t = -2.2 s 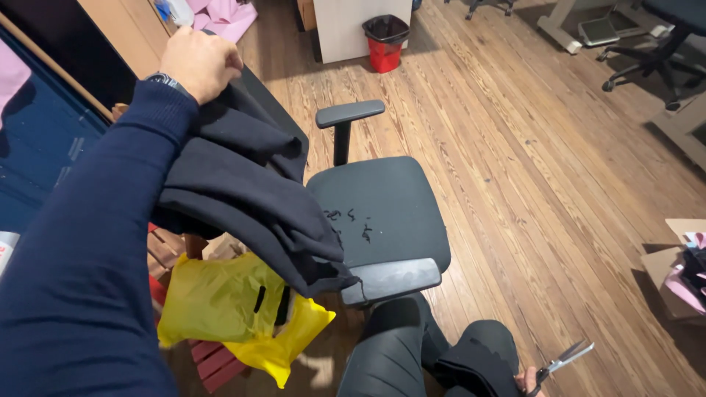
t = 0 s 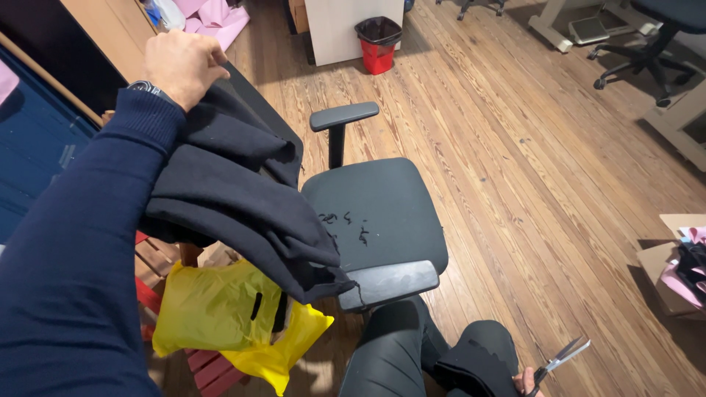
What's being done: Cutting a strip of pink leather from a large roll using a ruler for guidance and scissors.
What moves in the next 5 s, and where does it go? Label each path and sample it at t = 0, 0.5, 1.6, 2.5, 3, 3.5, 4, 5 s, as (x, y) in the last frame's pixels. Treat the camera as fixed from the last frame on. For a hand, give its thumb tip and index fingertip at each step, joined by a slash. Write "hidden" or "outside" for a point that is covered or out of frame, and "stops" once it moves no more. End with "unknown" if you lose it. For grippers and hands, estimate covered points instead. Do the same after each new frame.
black-handled scissors: (552, 365) (553, 366) (580, 355) (338, 114) (432, 251) (387, 195) (381, 203) (373, 210)
black fabric piece: (474, 368) (474, 368) (476, 350) (205, 147) stops
left hand: (227, 73)/(220, 62) (214, 53)/(222, 56) outside/(431, 362) (101, 122)/(75, 96) (411, 284)/(388, 230) (385, 200)/(379, 196) (388, 217)/(377, 199) (424, 230)/(394, 211)
right hand: (532, 377)/outside (535, 365)/(526, 392) outside/(557, 378) (316, 137)/(323, 152) (413, 265)/(417, 266) (489, 273)/(488, 274) (482, 270)/(484, 266) (651, 272)/(649, 272)

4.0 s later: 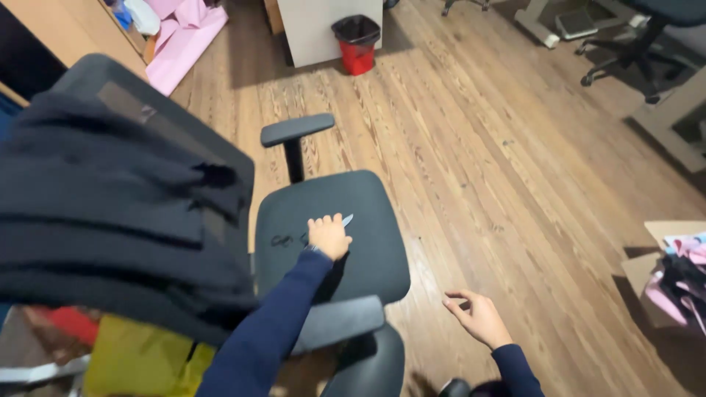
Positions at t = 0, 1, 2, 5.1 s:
left hand: (347, 240)/(336, 220) (328, 298)/(297, 271) (250, 138)/(205, 152) (176, 75)/(177, 74)
right hand: (445, 300)/(450, 293) (623, 314)/(622, 310) outside/(368, 6) unknown

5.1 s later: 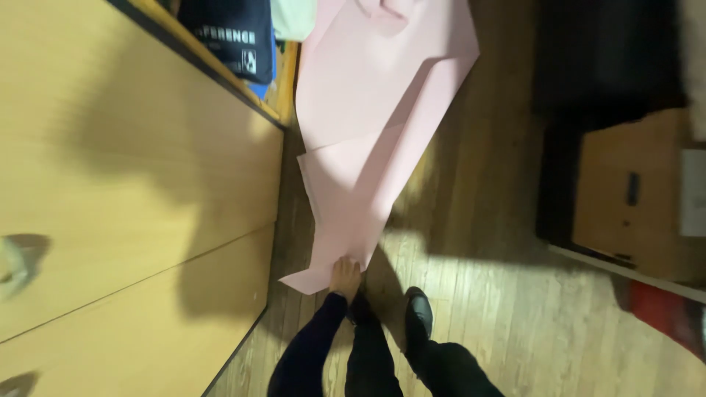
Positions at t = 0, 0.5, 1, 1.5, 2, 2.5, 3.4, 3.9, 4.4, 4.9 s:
loose pink leather sheet: (364, 143) (409, 113) hidden outside (354, 203) (397, 244) (449, 242) stops
left hand: (355, 274)/(353, 263) (257, 15)/outside unknown

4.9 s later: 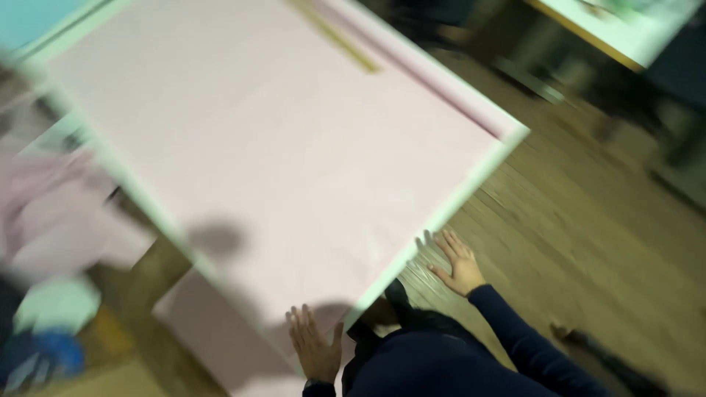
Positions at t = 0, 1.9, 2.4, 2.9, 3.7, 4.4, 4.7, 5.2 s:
pink leather roll with unrolled length: (281, 138) (281, 138) (281, 138) (281, 138) (281, 138) (281, 138) (281, 138) (409, 205)
yellow-handled scissors: hidden (579, 13) (626, 43) outside (552, 183) (498, 179) (492, 177) (491, 177)
left hand: (342, 324)/(307, 307) (586, 25)/(571, 34) (624, 55)/(617, 68) outside (595, 228)/(581, 233) (498, 201)/(500, 205) (480, 185)/(482, 187) (479, 171)/(483, 176)

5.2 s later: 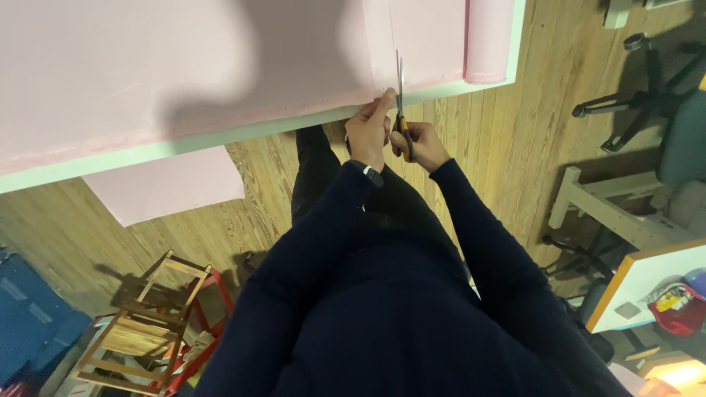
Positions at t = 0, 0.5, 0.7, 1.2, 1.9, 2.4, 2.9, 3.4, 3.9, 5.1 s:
pink leather roll with unrolled length: (259, 64) (258, 61) (259, 59) (257, 60) (250, 51) (245, 45) (234, 32) (225, 19) (212, 1) outside
yellow-handled scissors: (400, 112) (400, 113) (402, 111) (403, 108) (400, 107) (403, 99) (400, 79) (401, 56) (399, 22) outside
right hand: (392, 135)/(393, 143) (391, 133)/(392, 144) (393, 134)/(398, 147) (394, 129)/(399, 142) (391, 128)/(400, 146) (393, 116)/(407, 139) (390, 96)/(402, 120) (391, 74)/(401, 103) (389, 41)/(405, 77) outside

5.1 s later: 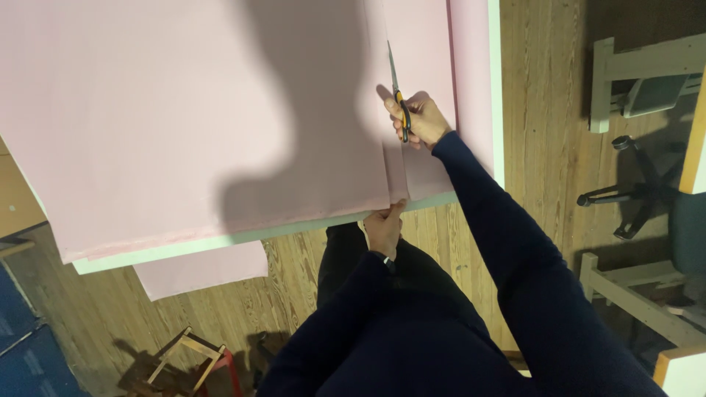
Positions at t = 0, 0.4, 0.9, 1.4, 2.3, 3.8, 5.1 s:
pink leather roll with unrolled length: (259, 116) (250, 104) (245, 79) (243, 69) (238, 61) (225, 20) (217, 2)
yellow-handled scissors: (397, 92) (394, 69) (390, 43) (387, 14) outside outside outside
left hand: (403, 202)/(403, 212) (403, 200)/(400, 214) (405, 199)/(396, 198) (405, 203)/(398, 206) (403, 206)/(399, 210) (401, 138)/(420, 89) (400, 138)/(418, 88)
right hand: (388, 101)/(399, 126) (386, 78)/(396, 104) (379, 52)/(394, 79) (375, 24)/(390, 53) outside outside outside

